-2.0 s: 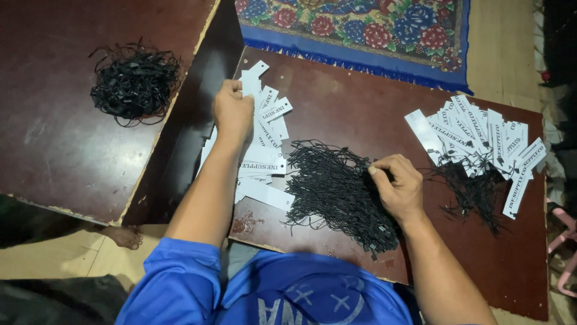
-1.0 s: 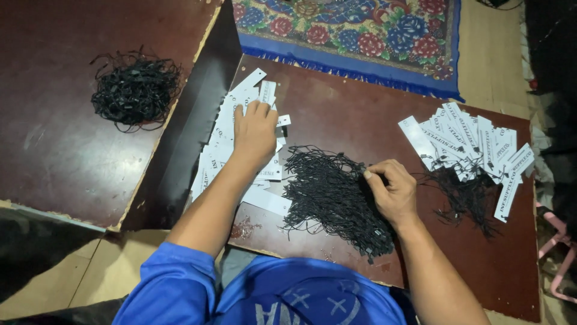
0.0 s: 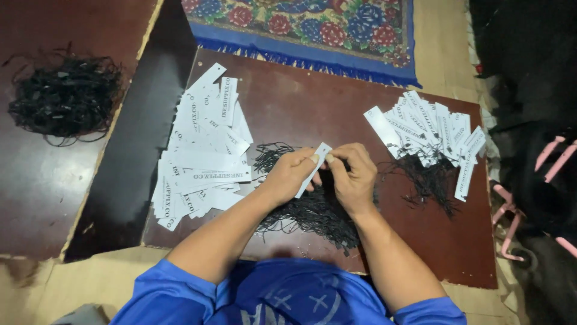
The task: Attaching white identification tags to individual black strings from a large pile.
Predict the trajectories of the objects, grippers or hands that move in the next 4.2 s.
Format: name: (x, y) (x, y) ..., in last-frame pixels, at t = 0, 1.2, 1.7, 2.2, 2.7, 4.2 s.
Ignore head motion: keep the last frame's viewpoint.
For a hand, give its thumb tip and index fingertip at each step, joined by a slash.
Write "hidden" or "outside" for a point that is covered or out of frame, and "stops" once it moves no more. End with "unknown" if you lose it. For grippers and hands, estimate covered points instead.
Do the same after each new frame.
white printed tag: (313, 170) (311, 178) (307, 184) (305, 187) (358, 143) (380, 125)
thin black string: (326, 160) (326, 163) (320, 171) (311, 160) (323, 152) (322, 143)
left hand: (315, 158)/(325, 155) (323, 160)/(328, 158) (319, 163)/(321, 166) (308, 153)/(312, 158) (304, 149)/(306, 152) (279, 133)/(285, 121)
right hand: (329, 154)/(329, 155) (326, 160)/(329, 162) (319, 167)/(324, 169) (310, 179)/(313, 151) (346, 152)/(336, 144) (371, 141)/(363, 141)

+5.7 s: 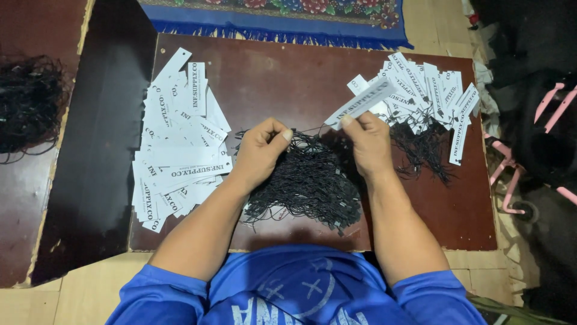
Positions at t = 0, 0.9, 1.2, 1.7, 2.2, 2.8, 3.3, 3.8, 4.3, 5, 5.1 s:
white printed tag: (361, 102) (411, 85) (467, 94) (440, 103) (423, 102) stops
thin black string: (309, 131) (357, 125) (407, 133) (413, 141) hidden hidden hidden hidden hidden hidden hidden
left hand: (288, 133)/(291, 139) (324, 161)/(314, 124) (319, 166)/(313, 143) (299, 138)/(293, 123) (298, 138)/(296, 125) (307, 152)/(307, 135) (308, 153)/(308, 138) (306, 153)/(308, 137) (321, 163)/(318, 152) (311, 148)/(311, 149) (309, 146)/(307, 147)
right hand: (346, 119)/(344, 114) (390, 105)/(398, 99) (446, 114)/(445, 111) (449, 122)/(455, 111) (446, 120)/(454, 111) (353, 137)/(353, 134) (333, 137)/(346, 137) (349, 133)/(349, 134) (321, 155)/(318, 157) (333, 147)/(329, 143) (338, 143)/(335, 140)

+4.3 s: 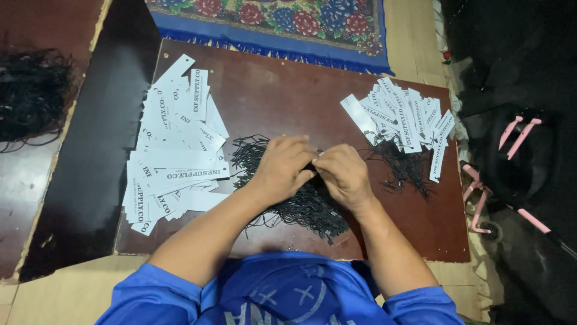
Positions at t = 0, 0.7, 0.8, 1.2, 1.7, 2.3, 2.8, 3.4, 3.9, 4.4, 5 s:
thin black string: (316, 158) (318, 155) (320, 153) (318, 157) (321, 160) (320, 152) (320, 155) (319, 153) (319, 152) (311, 141) (316, 148)
left hand: (316, 173)/(314, 162) (307, 158)/(306, 159) (305, 156)/(303, 157) (316, 168)/(317, 153) (319, 167)/(319, 140) (309, 155)/(309, 144) (313, 159)/(307, 160) (305, 162)/(300, 164) (306, 160)/(305, 159) (281, 130)/(274, 134) (299, 146)/(291, 148)
right hand: (316, 165)/(313, 167) (328, 158)/(325, 154) (332, 154)/(330, 151) (323, 161)/(320, 156) (327, 159)/(324, 154) (336, 152)/(333, 146) (330, 158)/(327, 153) (332, 155)/(329, 152) (333, 155)/(327, 151) (344, 150)/(340, 144) (339, 149)/(334, 153)

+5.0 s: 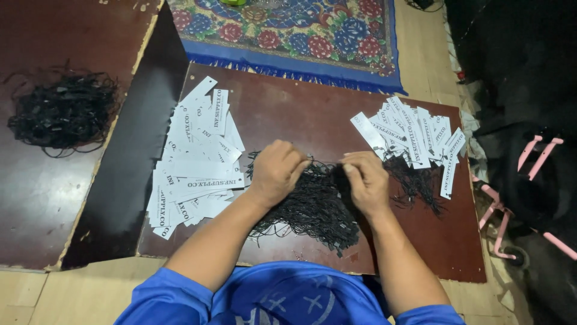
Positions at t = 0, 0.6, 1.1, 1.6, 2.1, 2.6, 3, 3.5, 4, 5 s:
thin black string: (326, 162) (336, 160) (327, 163) (317, 146) (317, 157) (307, 162) (304, 165) (316, 161) stops
left hand: (310, 160)/(302, 162) (292, 141)/(285, 131) (301, 161)/(298, 159) (277, 141)/(265, 144) (289, 149)/(286, 148) (304, 166)/(306, 152) (302, 162)/(307, 148) (251, 129)/(233, 116) (215, 124)/(203, 121) (201, 109)/(201, 120)
right hand: (348, 164)/(343, 168) (355, 161)/(350, 158) (353, 161)/(352, 157) (360, 152)/(360, 151) (347, 156)/(346, 151) (310, 170)/(307, 165) (304, 169)/(305, 167) (322, 157)/(319, 160) stops

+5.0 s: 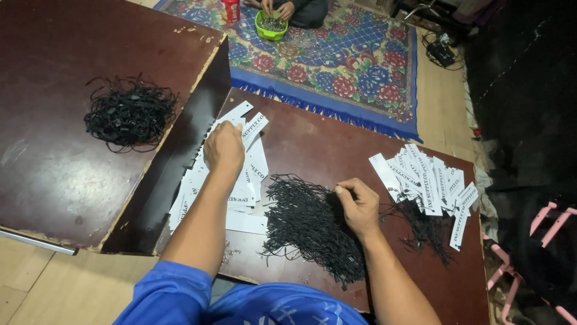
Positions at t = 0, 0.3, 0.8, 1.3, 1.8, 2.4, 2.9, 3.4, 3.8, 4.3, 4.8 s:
white printed tag: (250, 132) (253, 133) (277, 135) (315, 162) (327, 180) (325, 181) (318, 173) (318, 185) (314, 171) (319, 184) (324, 197)
left hand: (237, 126)/(234, 136) (246, 131)/(237, 139) (268, 141)/(270, 129) (311, 174)/(312, 165) (324, 186)/(338, 172) (319, 177)/(329, 174) (318, 175)/(321, 154) (323, 180)/(323, 170) (318, 167)/(323, 156) (321, 173)/(331, 166) (331, 191)/(339, 179)

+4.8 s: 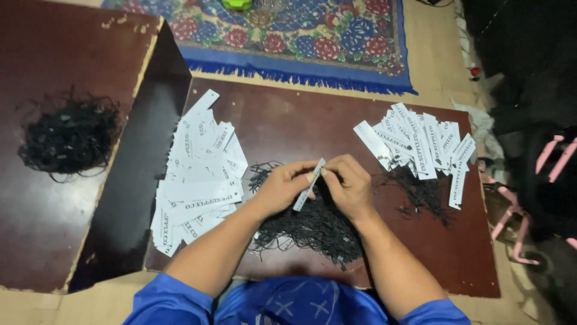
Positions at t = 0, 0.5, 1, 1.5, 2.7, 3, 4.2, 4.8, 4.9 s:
white printed tag: (309, 184) (311, 189) (302, 200) (306, 203) (311, 188) (313, 178) (338, 147) (368, 131) (377, 129)
thin black string: (322, 170) (322, 174) (316, 183) (313, 181) (311, 177) (303, 172) (314, 170) (341, 168) (347, 166)
left hand: (315, 177)/(323, 162) (317, 185)/(323, 168) (311, 178)/(315, 178) (308, 175)/(309, 180) (305, 167)/(307, 172) (289, 155)/(291, 160) (298, 161)/(296, 167) (323, 202)/(322, 200) (325, 203)/(324, 202)
right hand: (323, 168)/(323, 171) (324, 171)/(325, 174) (316, 183)/(317, 187) (314, 185)/(312, 181) (320, 181)/(318, 182) (321, 178)/(319, 180) (338, 163)/(336, 164) (363, 151)/(361, 153) (369, 150)/(368, 150)

